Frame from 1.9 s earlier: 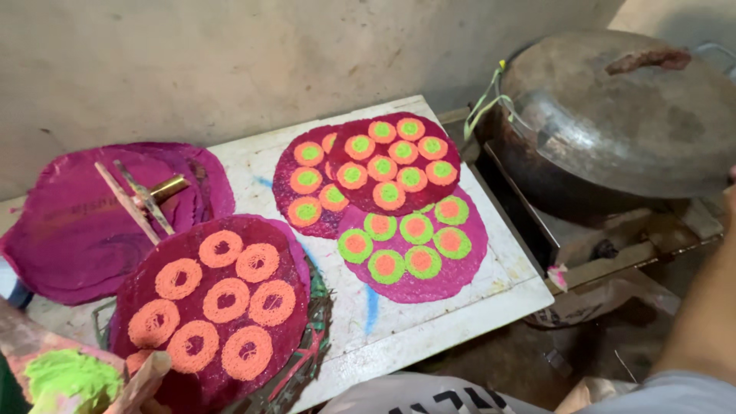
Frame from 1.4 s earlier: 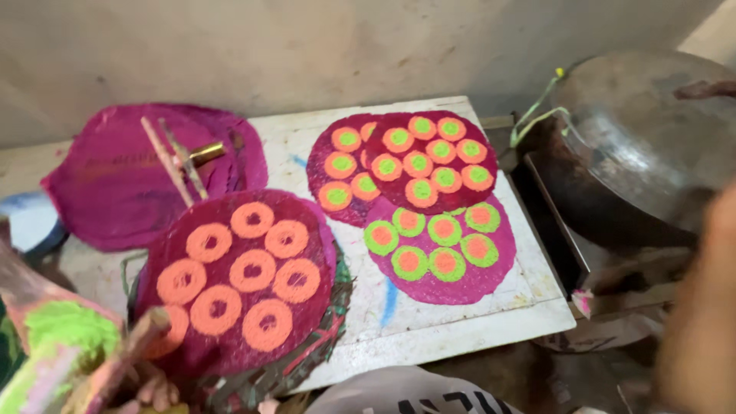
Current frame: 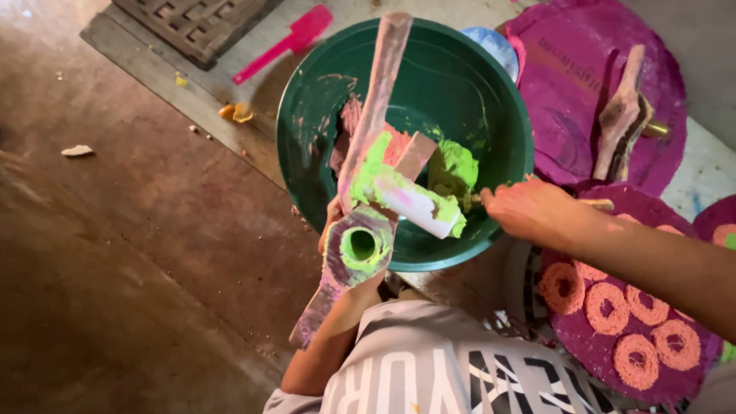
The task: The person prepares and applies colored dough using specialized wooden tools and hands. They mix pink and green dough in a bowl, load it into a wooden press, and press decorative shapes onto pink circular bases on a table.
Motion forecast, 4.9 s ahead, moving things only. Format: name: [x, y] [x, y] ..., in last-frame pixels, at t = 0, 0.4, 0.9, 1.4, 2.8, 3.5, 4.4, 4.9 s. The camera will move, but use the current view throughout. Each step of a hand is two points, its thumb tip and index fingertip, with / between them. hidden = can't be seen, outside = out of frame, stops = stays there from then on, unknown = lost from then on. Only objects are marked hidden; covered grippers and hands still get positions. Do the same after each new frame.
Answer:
wooden dough press with brass nozzle: [359, 224] [348, 218] [373, 192] [409, 194] [432, 203] [428, 192] [397, 140] [369, 168]
thin wooden stick with green dough on its tip: [541, 201] [547, 211] [547, 215] [556, 263] [662, 258] [604, 242] [459, 220] [594, 149]
left hand: [385, 233]/[369, 205] [387, 227]/[366, 191] [403, 209]/[377, 144] [443, 221]/[440, 181] [453, 217]/[459, 162] [449, 204]/[456, 152] [414, 153]/[376, 88] [353, 217]/[380, 186]
right hand: [506, 209]/[496, 198] [510, 219]/[505, 214] [586, 233]/[543, 198] [605, 317]/[592, 273] [581, 286]/[547, 239] [506, 241]/[501, 223] [458, 233]/[452, 203] [585, 171]/[575, 126]

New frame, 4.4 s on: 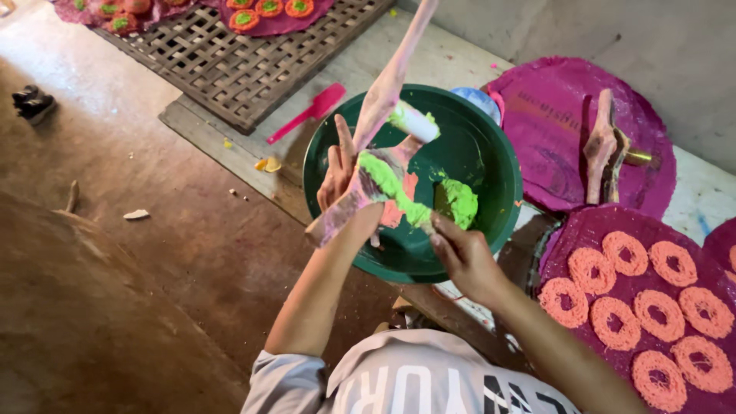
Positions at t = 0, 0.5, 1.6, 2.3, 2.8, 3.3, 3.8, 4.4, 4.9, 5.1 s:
wooden dough press with brass nozzle: [374, 167] [353, 189] [575, 300] [649, 291] [622, 278] [595, 267] [642, 298] [640, 278] [617, 256] [623, 245]
thin wooden stick with green dough on its tip: [437, 228] [518, 150] [487, 195] stops
left hand: [389, 175]/[352, 130] [345, 230]/[364, 203] [508, 323]/[528, 283] [609, 331]/[641, 286] [539, 196]/[572, 175] [516, 186]/[541, 183] [574, 202]/[598, 200] [588, 174]/[607, 183] [568, 154]/[586, 166] [586, 144]/[608, 157]
right hand: [437, 238]/[430, 215] [519, 168]/[503, 136] [674, 297]/[662, 218] [735, 373]/[654, 329] [682, 307]/[627, 321] [638, 303]/[617, 329] [707, 342]/[659, 363] [689, 320]/[649, 317] [652, 293]/[621, 307] [659, 286]/[621, 290]

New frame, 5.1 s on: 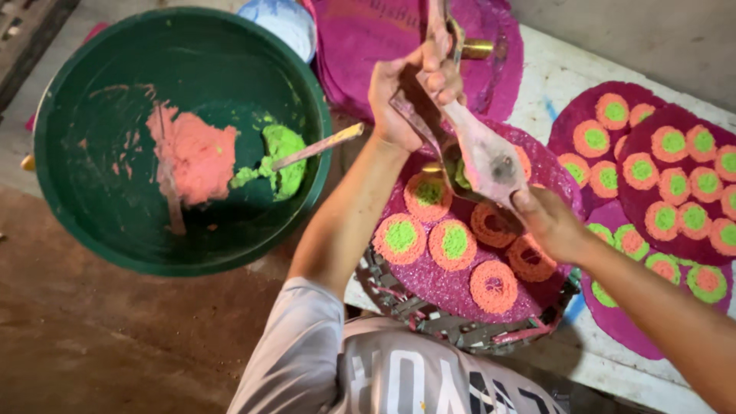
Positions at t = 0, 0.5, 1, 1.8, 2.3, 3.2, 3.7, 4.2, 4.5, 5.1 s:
wooden dough press with brass nozzle: [481, 161] [515, 141] [505, 151] [527, 185] [556, 245] [593, 231] [570, 215] [559, 189] [561, 176] [526, 148]
left hand: [403, 57]/[429, 68] [439, 46]/[458, 54] [448, 43]/[475, 49] [467, 97]/[485, 109] [475, 155]/[494, 162] [524, 131]/[540, 151] [518, 118]/[534, 141] [505, 100]/[519, 119] [510, 88]/[521, 106] [476, 63]/[482, 78]
right hand: [526, 191]/[503, 199] [560, 176]/[542, 204] [545, 178]/[520, 188] [570, 220]/[558, 250] [604, 273]/[594, 321] [639, 260]/[623, 293] [617, 249]/[601, 272] [603, 220]/[590, 236] [603, 207]/[590, 224] [567, 172]/[559, 184]

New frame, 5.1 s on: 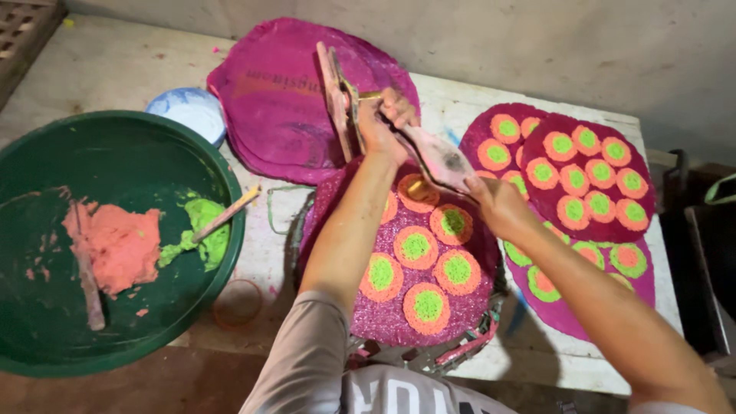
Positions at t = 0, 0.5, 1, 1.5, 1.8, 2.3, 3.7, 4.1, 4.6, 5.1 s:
wooden dough press with brass nozzle: [439, 161] [406, 89] [358, 89] [367, 97] stops
round magenta mat with dough rings: [400, 247] [400, 247] [400, 247] [428, 249] [433, 266] [481, 295] [548, 302] [569, 310] [565, 303] [584, 302]
plain round magenta mat: hidden hidden hidden hidden hidden [423, 176] [379, 236] [342, 238] [355, 242] [370, 237]
round woven basket: [397, 270] [397, 270] [397, 270] [397, 270] [397, 270] [397, 270] [412, 257] [382, 256] [394, 255] [395, 249]
small piece of pink and green dough: hidden hidden hidden [361, 274] [361, 274] [380, 290] [498, 341] hidden hidden hidden
left hand: [378, 96]/[386, 107] [317, 146]/[328, 119] [286, 285]/[297, 273] [351, 219]/[349, 194] [357, 209]/[355, 189] [402, 194]/[412, 180] [346, 216]/[307, 205] [304, 215]/[286, 200] [318, 258]/[296, 222] [357, 262]/[346, 227]
right hand: [472, 175]/[474, 188] [429, 129]/[422, 153] [347, 138]/[351, 129] [521, 292]/[526, 283] [511, 304]/[522, 304] [544, 305]/[547, 307] [613, 318]/[614, 318] [557, 312]/[558, 306] [539, 315]/[552, 315] [512, 318]/[512, 306]

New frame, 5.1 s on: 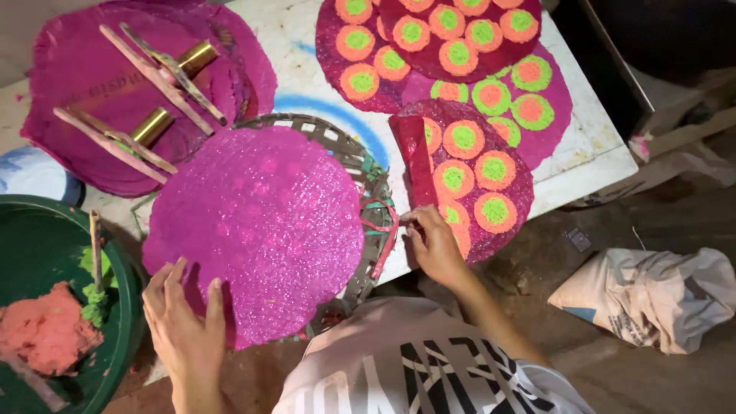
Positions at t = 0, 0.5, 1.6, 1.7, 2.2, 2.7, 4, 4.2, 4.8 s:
round magenta mat with dough rings: [463, 178] [470, 179] [494, 170] [495, 173] [486, 177] [460, 166] stops
small piece of pink and green dough: hidden hidden hidden hidden [507, 225] hidden [493, 219] [473, 235] [463, 230]
left hand: [217, 283]/[183, 261] [445, 260]/[446, 231] [466, 164]/[472, 139] [470, 149]/[483, 124] [429, 178]/[432, 168] [372, 234]/[378, 212] [343, 232]/[348, 213] [343, 233]/[348, 215] [340, 237]/[344, 218]
right hand: [415, 228]/[409, 218] [539, 186]/[545, 179] [506, 211]/[515, 205] [497, 218]/[502, 211] [463, 248]/[466, 241] [466, 207]/[474, 197] [494, 223]/[505, 223] [466, 236]/[472, 234] [498, 214]/[504, 207]

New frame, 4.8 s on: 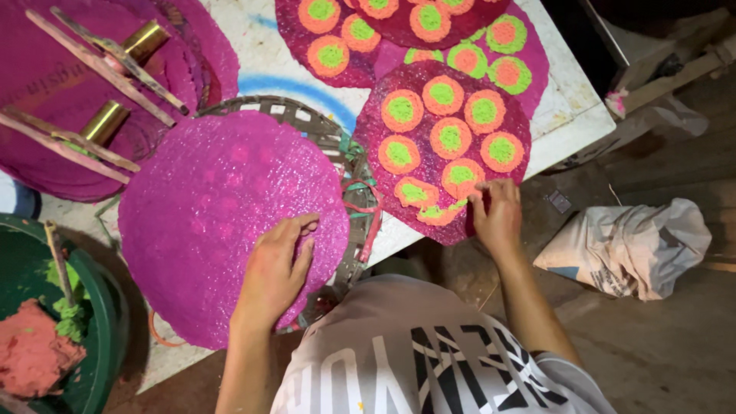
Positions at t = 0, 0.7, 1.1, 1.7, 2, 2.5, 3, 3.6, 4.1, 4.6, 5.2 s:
small piece of pink and green dough: [440, 213] [437, 216] [436, 215] [402, 196] [423, 192] [226, 307] [170, 384] [111, 384] hidden hidden hidden
left hand: [311, 240]/[313, 218] [306, 243]/[307, 221] [306, 244]/[306, 222] [279, 262]/[281, 234] [284, 267]/[285, 241] [178, 285]/[206, 230] [116, 302]/[154, 236] outside/[25, 412] outside outside outside
right hand: [474, 193]/[480, 186] [459, 216]/[462, 210] [441, 224]/[453, 209] [405, 206]/[410, 178] [421, 205]/[419, 182] [203, 300]/[166, 231] outside/[121, 337] [141, 386]/[111, 357] outside outside outside

